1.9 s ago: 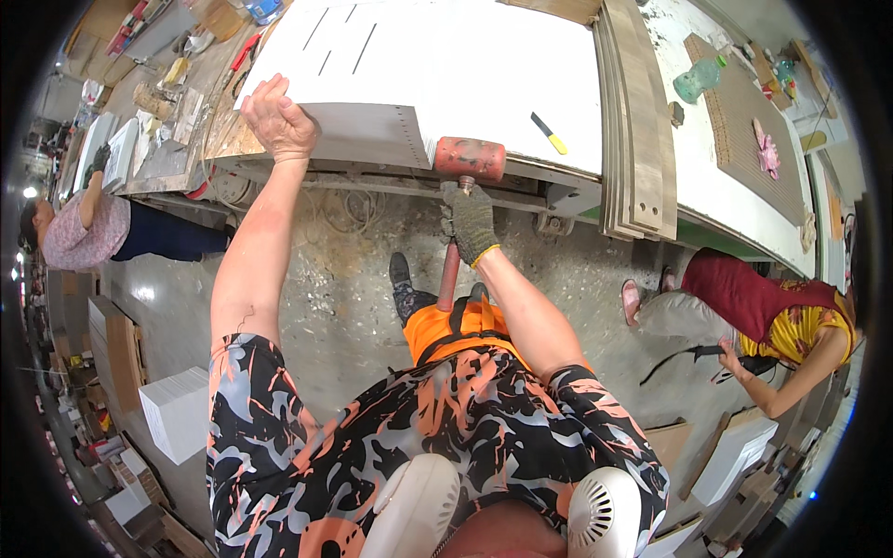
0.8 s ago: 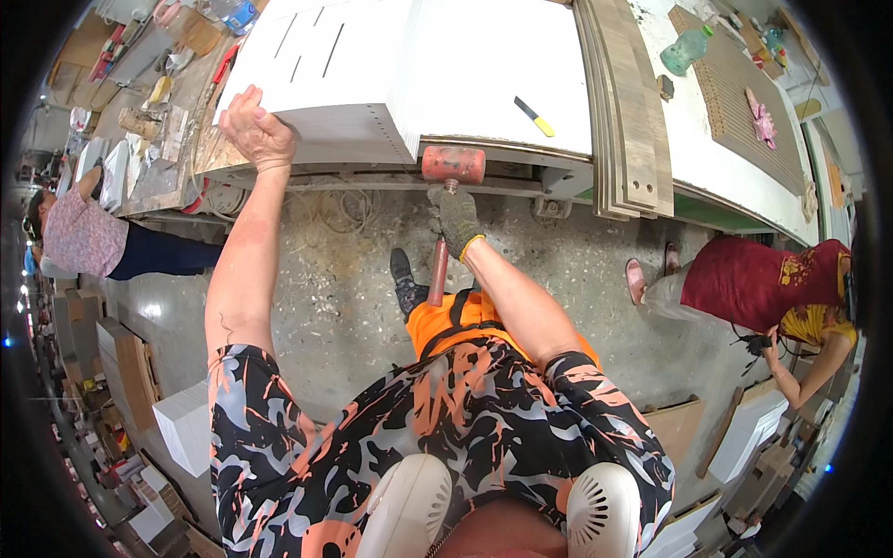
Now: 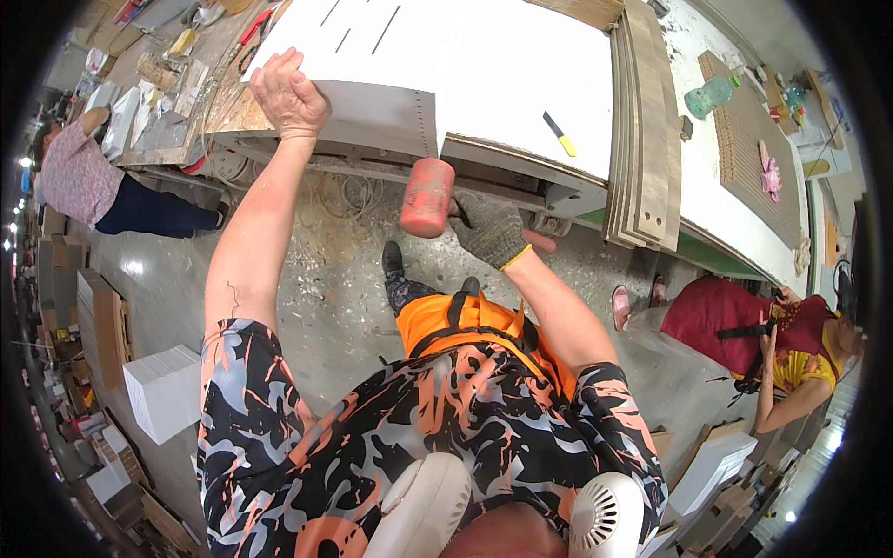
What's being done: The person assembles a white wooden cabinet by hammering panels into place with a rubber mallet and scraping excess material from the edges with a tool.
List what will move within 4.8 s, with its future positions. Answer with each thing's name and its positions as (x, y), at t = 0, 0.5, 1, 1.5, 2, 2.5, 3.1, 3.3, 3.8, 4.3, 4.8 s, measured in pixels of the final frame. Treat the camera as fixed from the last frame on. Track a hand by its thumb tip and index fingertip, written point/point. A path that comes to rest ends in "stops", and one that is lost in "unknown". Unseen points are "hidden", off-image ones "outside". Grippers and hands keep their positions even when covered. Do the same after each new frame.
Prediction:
red rubber mallet: (430, 198) (406, 181) (411, 186) (414, 184) (414, 191) (416, 189) (472, 187) (492, 168) (469, 165) (460, 166) (454, 159)
right hand: (453, 221)/(454, 207) (434, 200)/(440, 183) (436, 202)/(443, 190) (437, 205)/(441, 193) (436, 209)/(442, 196) (438, 209)/(443, 197) (470, 219)/(471, 221) (471, 194)/(472, 201) (449, 188)/(449, 194) (442, 189)/(437, 197) (432, 184)/(430, 195)

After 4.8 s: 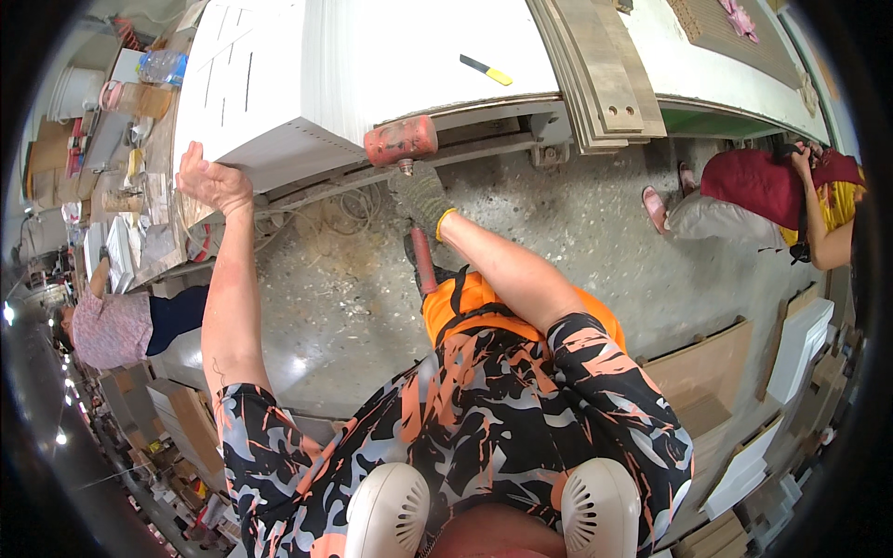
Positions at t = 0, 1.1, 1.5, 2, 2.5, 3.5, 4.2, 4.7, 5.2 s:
red rubber mallet: (402, 144) (408, 148) (407, 152) (393, 132) (409, 142) (406, 148) (390, 127) (408, 132) (393, 136)
right hand: (391, 177)/(397, 187) (396, 180)/(400, 189) (399, 184)/(403, 193) (383, 166)/(392, 172) (395, 180)/(399, 186) (396, 188)/(402, 190) (375, 175)/(384, 174) (389, 171)/(399, 176) (381, 172)/(391, 178)

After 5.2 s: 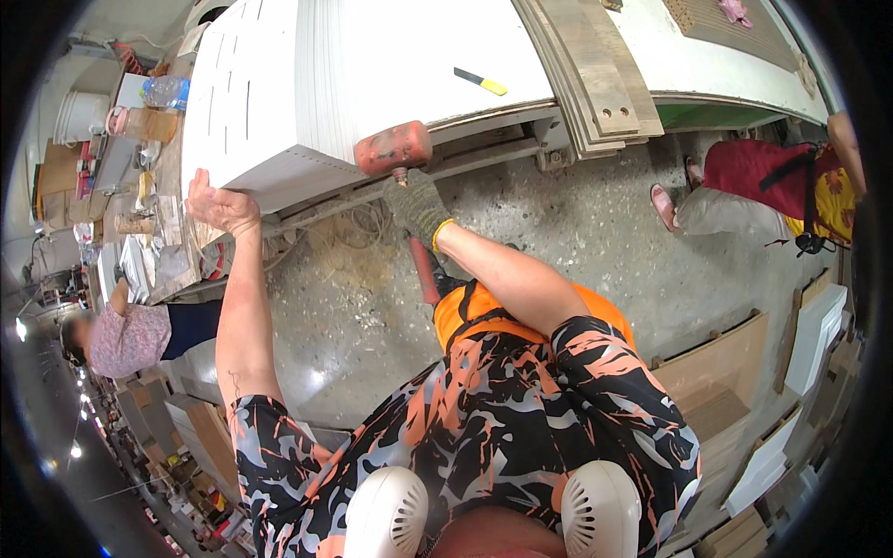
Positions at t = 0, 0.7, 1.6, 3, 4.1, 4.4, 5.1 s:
red rubber mallet: (393, 152) (373, 120) (421, 139) (388, 133) (437, 12) (460, 16) (451, 16)
scraper blade with yellow handle: (480, 81) (480, 81) (480, 81) (480, 81) (480, 81) (480, 81) (471, 99)
left hand: (210, 187)/(204, 168) (214, 185)/(206, 169) (209, 186)/(204, 166) (209, 186)/(205, 168) (231, 175)/(220, 162) (230, 173)/(222, 162) (236, 198)/(204, 202)
right hand: (383, 188)/(394, 193) (370, 160)/(379, 161) (408, 174)/(417, 178) (382, 173)/(390, 174) (463, 37)/(473, 28) (481, 33)/(488, 17) (491, 113)/(487, 99)

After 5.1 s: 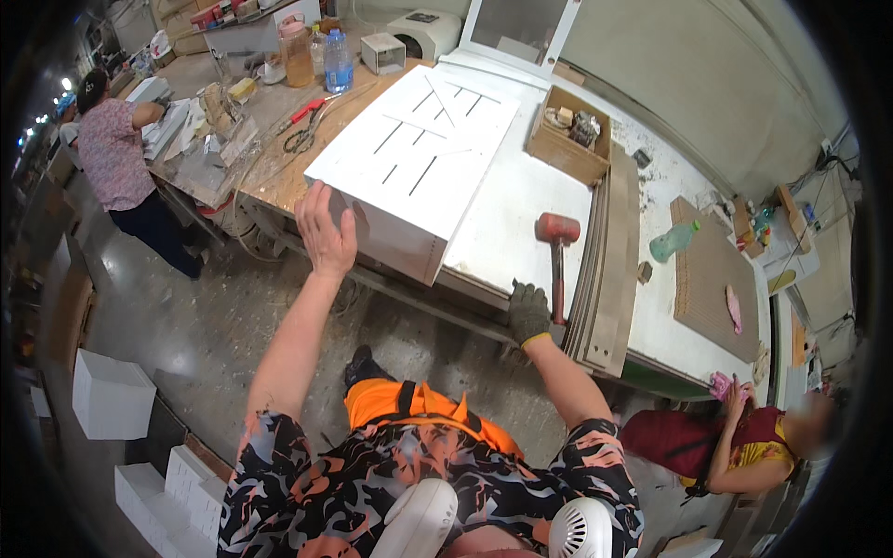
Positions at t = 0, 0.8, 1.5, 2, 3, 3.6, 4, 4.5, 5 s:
scraper blade with yellow handle: (518, 286) (397, 328) (420, 374) (442, 415) hidden (480, 319) (436, 304) (433, 292) (443, 276)
left hand: (349, 213)/(329, 189) (359, 341)/(360, 330) (370, 337)/(362, 332) (312, 239)/(316, 233) (281, 490)/(316, 517) (440, 211)/(481, 193) (441, 198)/(483, 198) stops
right hand: (519, 303)/(523, 292) (405, 341)/(405, 318) (364, 348)/(376, 326) (441, 432)/(450, 408) (550, 369)/(559, 367) (469, 326)/(484, 328) (420, 299)/(436, 306) (412, 286)/(432, 292) (404, 240)/(432, 242)

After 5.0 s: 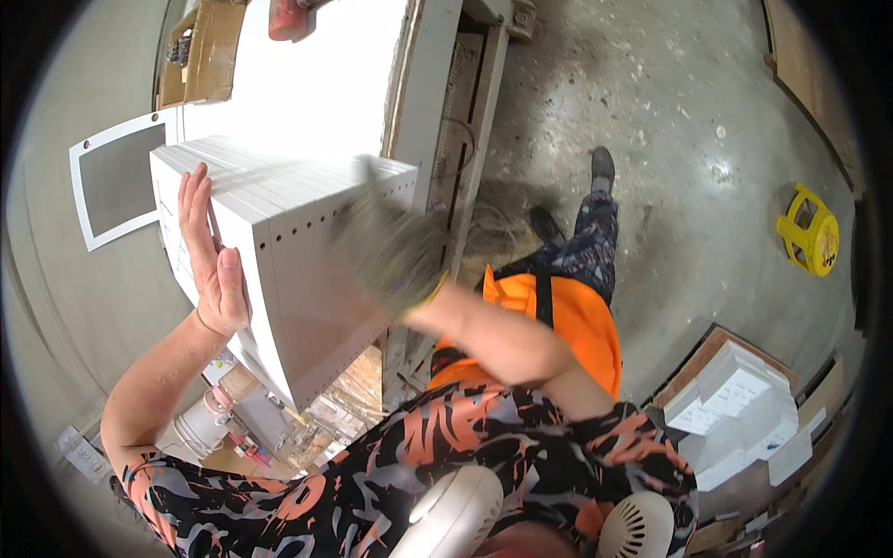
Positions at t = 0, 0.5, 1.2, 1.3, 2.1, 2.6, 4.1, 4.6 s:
scraper blade with yellow handle: (367, 173) (109, 422) (315, 188) (352, 163) (413, 166) (346, 187) hidden (191, 330)
left hand: (226, 247)/(202, 177) (225, 244)/(202, 176) (218, 260)/(200, 187) (219, 258)/(200, 187) (219, 260)/(196, 185) (222, 265)/(198, 192) (229, 255)/(203, 183) (228, 256)/(203, 186)
right hand: (339, 246)/(328, 203) (303, 277)/(281, 235) (346, 240)/(333, 193) (379, 214)/(372, 170) (428, 193)/(426, 165) (324, 322)/(287, 289) (317, 300)/(305, 273) (285, 346)/(249, 323)

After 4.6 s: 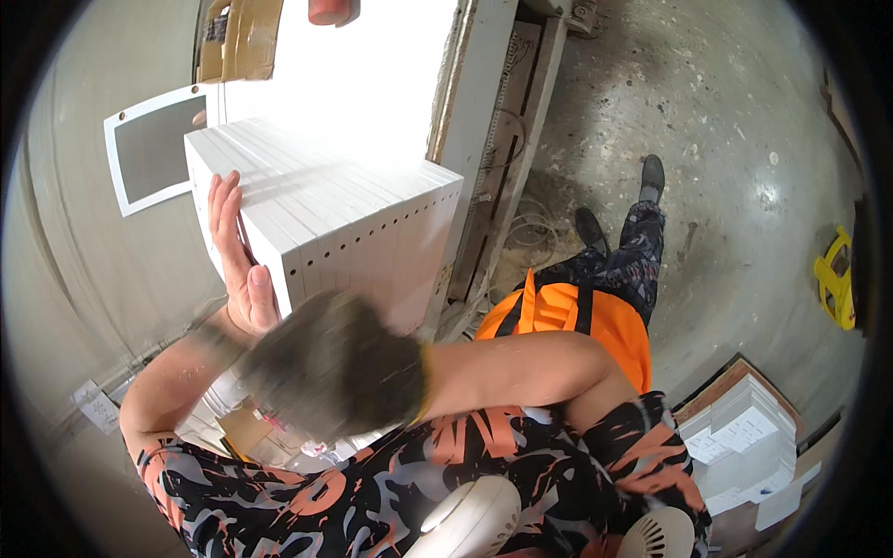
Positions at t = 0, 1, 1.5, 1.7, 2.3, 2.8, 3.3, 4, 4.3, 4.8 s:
scraper blade with yellow handle: (223, 342) (468, 170) (451, 173) (421, 190) (257, 301) (267, 345) (271, 359) (270, 362) (293, 357) (648, 153)
left hand: (262, 271)/(234, 195) (247, 272)/(227, 196) (249, 271)/(229, 195) (250, 270)/(228, 193) (261, 269)/(227, 204) (243, 343)/(283, 328) (223, 338)/(266, 355) (224, 346)/(268, 359) (266, 354)/(293, 354) (482, 220)/(454, 166)
right hand: (317, 360)/(282, 337) (451, 214)/(460, 178) (400, 255)/(390, 210) (344, 305)/(323, 254) (325, 349)/(284, 292) (310, 392)/(262, 345) (419, 208)/(426, 163) (484, 214)/(482, 209) (419, 329)/(411, 265) (634, 161)/(621, 162)

